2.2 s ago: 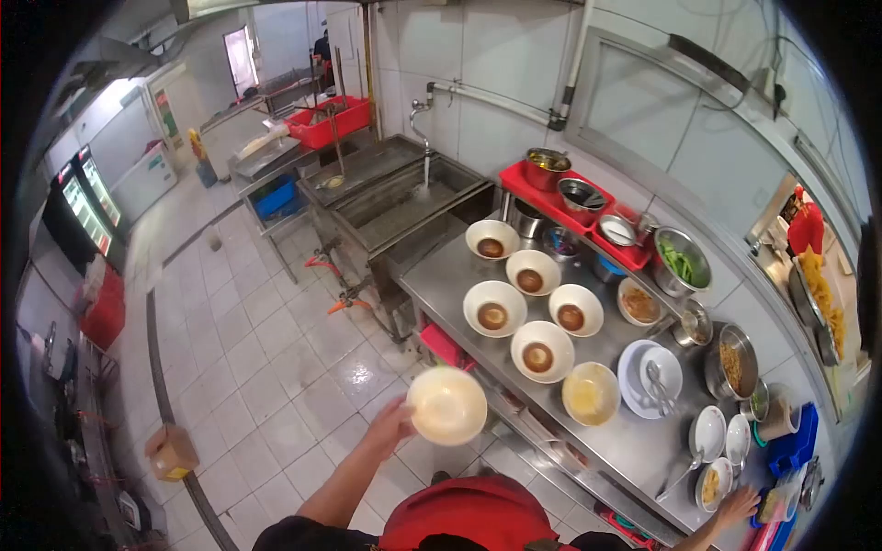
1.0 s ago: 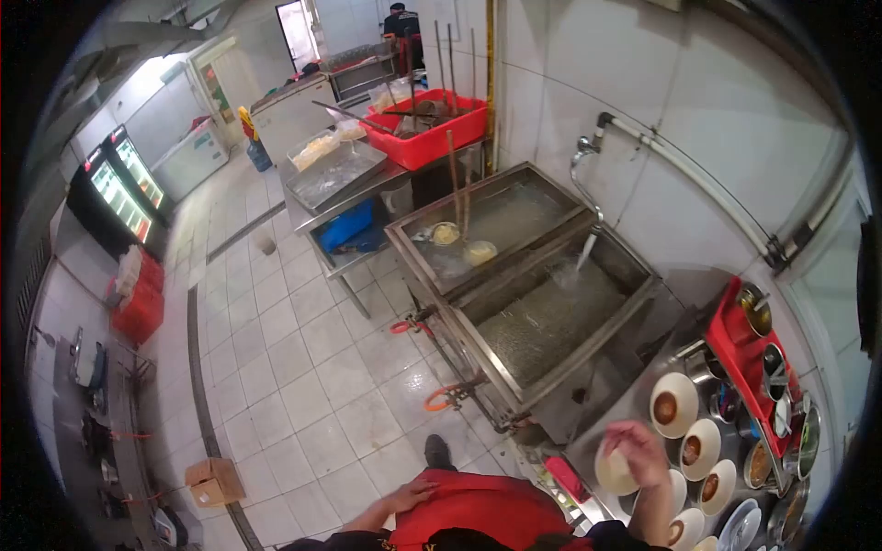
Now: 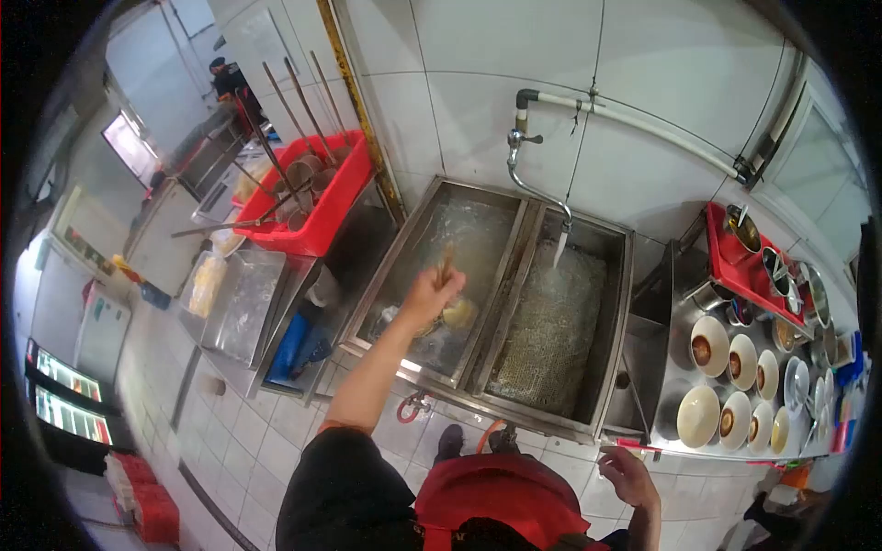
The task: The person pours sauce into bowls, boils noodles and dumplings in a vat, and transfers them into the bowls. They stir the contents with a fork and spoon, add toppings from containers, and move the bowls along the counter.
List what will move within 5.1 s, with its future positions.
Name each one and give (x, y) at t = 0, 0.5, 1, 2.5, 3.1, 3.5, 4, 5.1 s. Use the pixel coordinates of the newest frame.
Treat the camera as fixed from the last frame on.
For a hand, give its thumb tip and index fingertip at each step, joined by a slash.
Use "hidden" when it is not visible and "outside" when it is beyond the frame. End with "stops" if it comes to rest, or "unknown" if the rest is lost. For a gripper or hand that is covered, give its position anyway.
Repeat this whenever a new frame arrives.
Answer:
noodle strainer with light wooden handle: (459, 311) (443, 306) (446, 317) (425, 339) (423, 332) (427, 335) (436, 318) (433, 313)
noodle strainer with dark handle: (420, 325) (415, 321) (409, 318) hidden hidden hidden (390, 325) (378, 306)
thin metal stirring rod: (635, 394) (635, 394) (641, 379) (491, 356) (501, 348) (465, 345) (663, 420) (632, 407)
left hand: (443, 255)/(449, 267) (386, 312)/(386, 320) (416, 259)/(407, 275) (360, 322)/(362, 331) (370, 288)/(370, 306) (387, 269)/(388, 291) (344, 290)/(354, 314) (357, 368)/(355, 372)
right hand: (603, 470)/(604, 453) (622, 450)/(626, 443) (649, 383)/(651, 379) (471, 345)/(472, 344) (474, 345)/(472, 341) (447, 341)/(450, 342) (661, 412)/(661, 411) (371, 321)/(356, 324)

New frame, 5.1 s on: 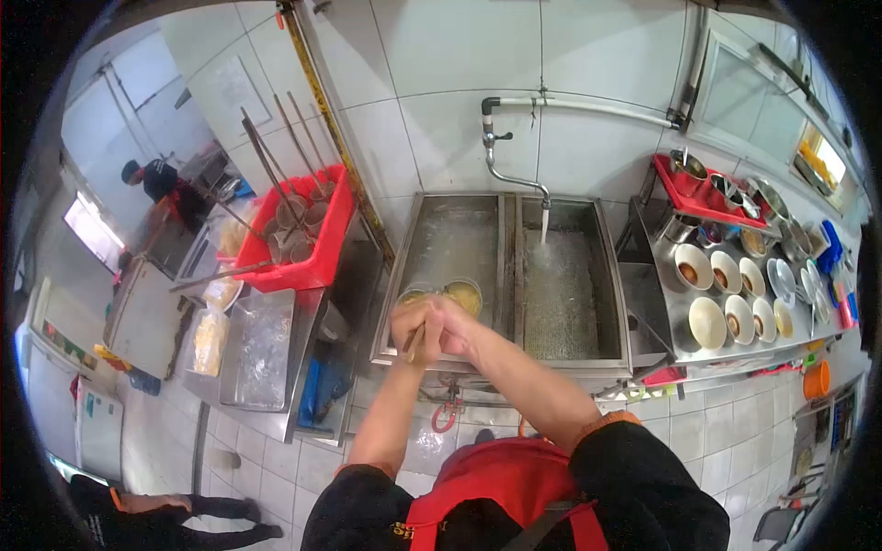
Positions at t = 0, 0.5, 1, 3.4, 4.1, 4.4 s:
noodle strainer with light wooden handle: (462, 298) (466, 292) (494, 289) (466, 276) (447, 285) (445, 292)
noodle strainer with dark handle: (415, 299) (428, 306) (452, 298) (428, 281) (403, 292) (391, 298)
left hand: (444, 321)/(435, 336) (413, 294)/(416, 308) (417, 277)/(422, 295) (402, 250)/(412, 272) (425, 282)/(421, 302) (453, 315)/(436, 326)
right hand: (422, 303)/(408, 310) (437, 318)/(415, 335) (595, 451)/(597, 449) (591, 487)/(592, 482) (494, 366)/(486, 368) (442, 301)/(422, 310)

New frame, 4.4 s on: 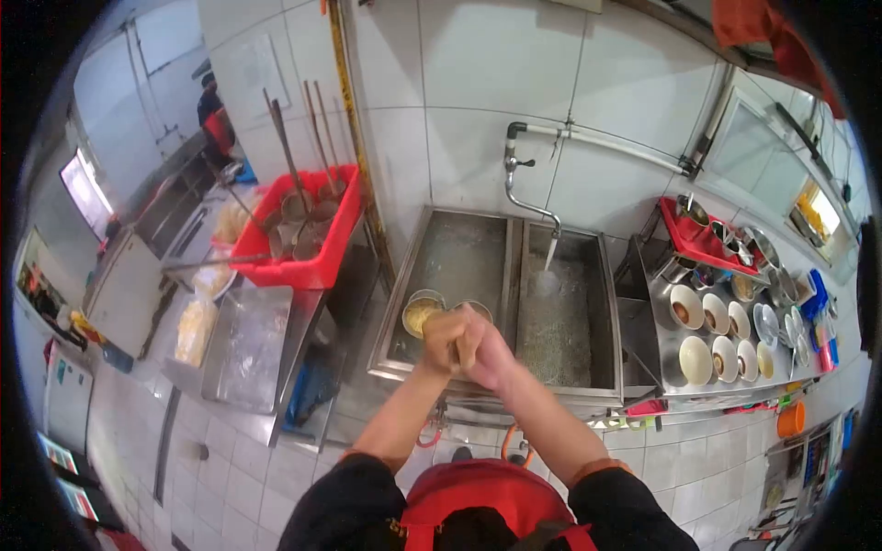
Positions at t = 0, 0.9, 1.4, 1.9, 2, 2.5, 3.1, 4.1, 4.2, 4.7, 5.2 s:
noodle strainer with light wooden handle: (474, 313) (479, 315) (485, 297) (477, 267) (474, 282) (635, 266) (723, 287) (741, 246) (737, 250) (738, 258) (427, 120)
noodle strainer with dark handle: (423, 314) (422, 312) (436, 306) (433, 290) (436, 306) (470, 312) (489, 317) (488, 321) (488, 320) (481, 318) (444, 338)
left hand: (487, 337)/(466, 346) (441, 334)/(448, 337) (432, 303)/(437, 308) (435, 326)/(442, 334) (438, 311)/(439, 319) (434, 328)/(446, 333) (448, 337)/(458, 343) (446, 347)/(458, 350) (442, 349)/(453, 351) (439, 347)/(448, 349) (430, 371)/(441, 372)
right hand: (466, 321)/(444, 328) (500, 341)/(496, 339) (512, 292)/(503, 289) (507, 297)/(498, 302) (497, 279)/(495, 284) (643, 315)/(644, 303) (677, 316)/(694, 310) (707, 303)/(703, 309) (705, 305)/(700, 312) (719, 284)/(719, 297) (487, 215)/(485, 218)

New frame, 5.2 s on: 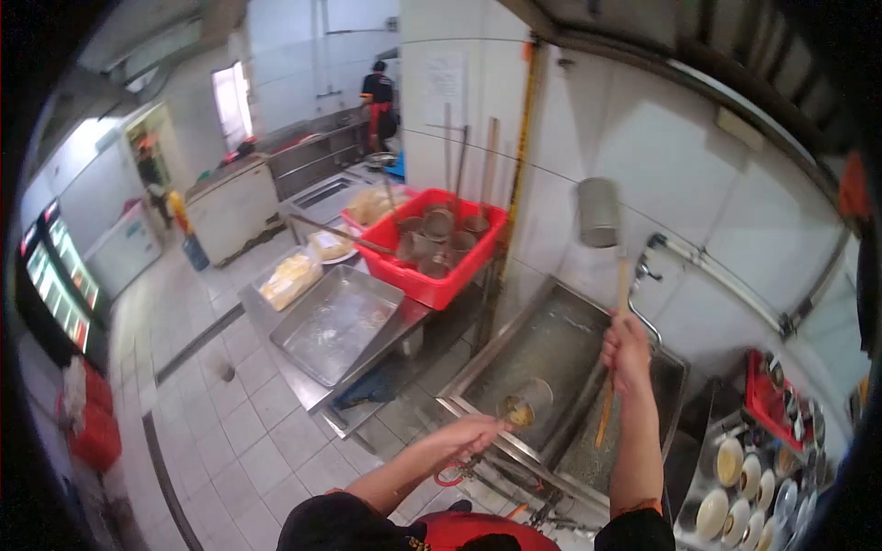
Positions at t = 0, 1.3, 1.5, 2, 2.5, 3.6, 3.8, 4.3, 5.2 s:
noodle strainer with light wooden handle: (598, 212) hidden hidden hidden hidden hidden (461, 236) hidden hidden
noodle strainer with dark handle: (526, 404) (784, 466) (782, 473) (792, 461) (836, 415) (758, 308) (577, 246) hidden hidden
left hand: (501, 425)/(508, 430) (593, 460)/(598, 457) (578, 466)/(581, 464) (568, 468)/(572, 465) (569, 469)/(574, 467) (448, 368)/(444, 355) (399, 326)/(384, 319) (381, 228)/(390, 226) (472, 370)/(442, 351)
right hand: (614, 317)/(612, 319) (733, 484)/(731, 485) (735, 484)/(736, 483) (738, 486)/(739, 485) (776, 472)/(768, 476) (712, 428)/(708, 430) (625, 367)/(615, 367) (494, 196)/(468, 199) outside

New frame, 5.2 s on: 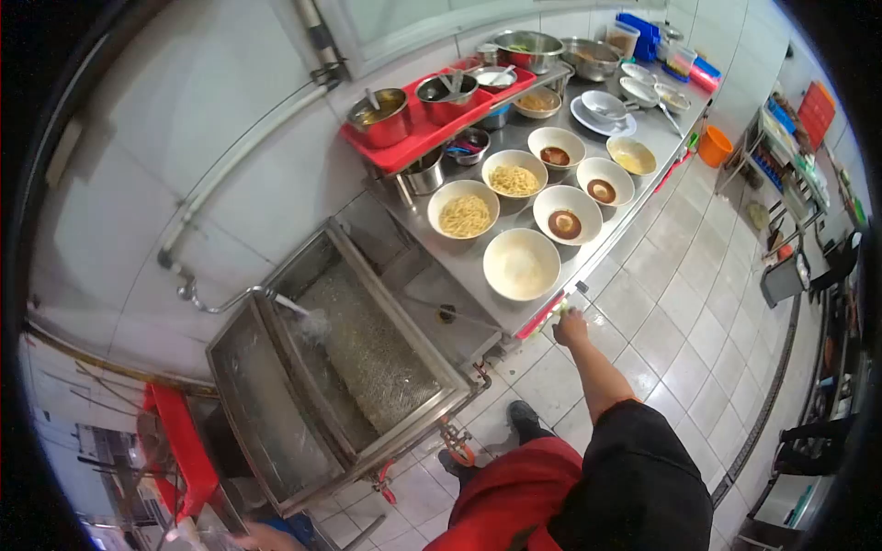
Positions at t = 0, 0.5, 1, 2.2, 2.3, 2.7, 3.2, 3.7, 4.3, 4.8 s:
blue saucepan with black handle: hidden hidden hidden (325, 382) (318, 385) (257, 404) (241, 414) (218, 413) (320, 352) (329, 386)
left hand: (238, 517)/(224, 533) (441, 520)/(426, 512) unknown
right hand: (556, 326)/(563, 316) (539, 306)/(541, 305) unknown

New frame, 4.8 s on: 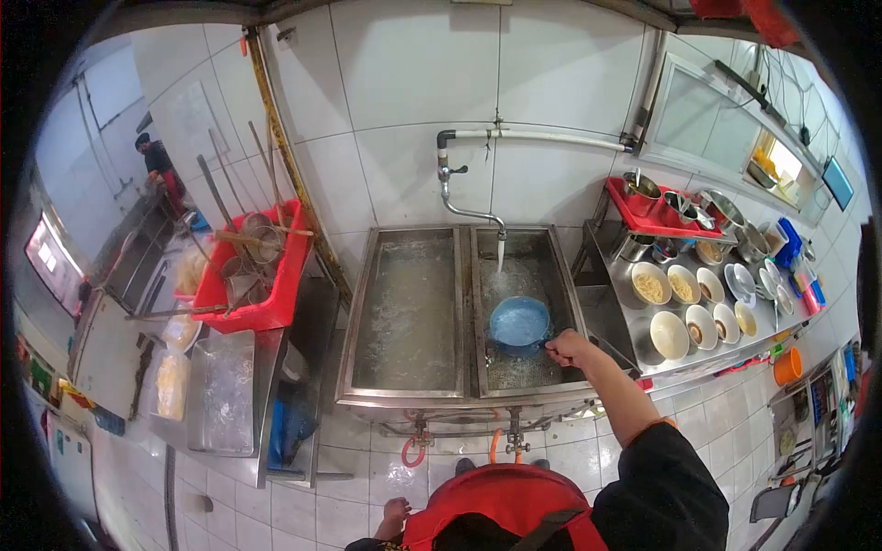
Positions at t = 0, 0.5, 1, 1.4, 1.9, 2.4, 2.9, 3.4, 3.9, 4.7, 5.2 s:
blue saucepan with black handle: (520, 324) (499, 291) (432, 296) (417, 275) (448, 256) (526, 317) (528, 332) (462, 303) (427, 284) (403, 250) (410, 258)
left hand: (412, 504)/(410, 503) (424, 503)/(425, 500) (416, 517)/(415, 514) (418, 536)/(417, 535) (405, 501)/(407, 502) (415, 498)/(415, 497) (422, 511)/(421, 508) (412, 507)/(413, 507) (413, 538)/(411, 536) (408, 522)/(409, 517) (413, 529)/(405, 523)
right hand: (546, 344)/(552, 353) (542, 318)/(551, 326) (474, 318)/(483, 321) (462, 310)/(463, 298) (502, 310)/(502, 292) (560, 354)/(561, 343) (564, 349)/(572, 359) (512, 326)/(520, 335) (462, 305)/(469, 302) (440, 272)/(442, 273) (441, 254)/(443, 262)

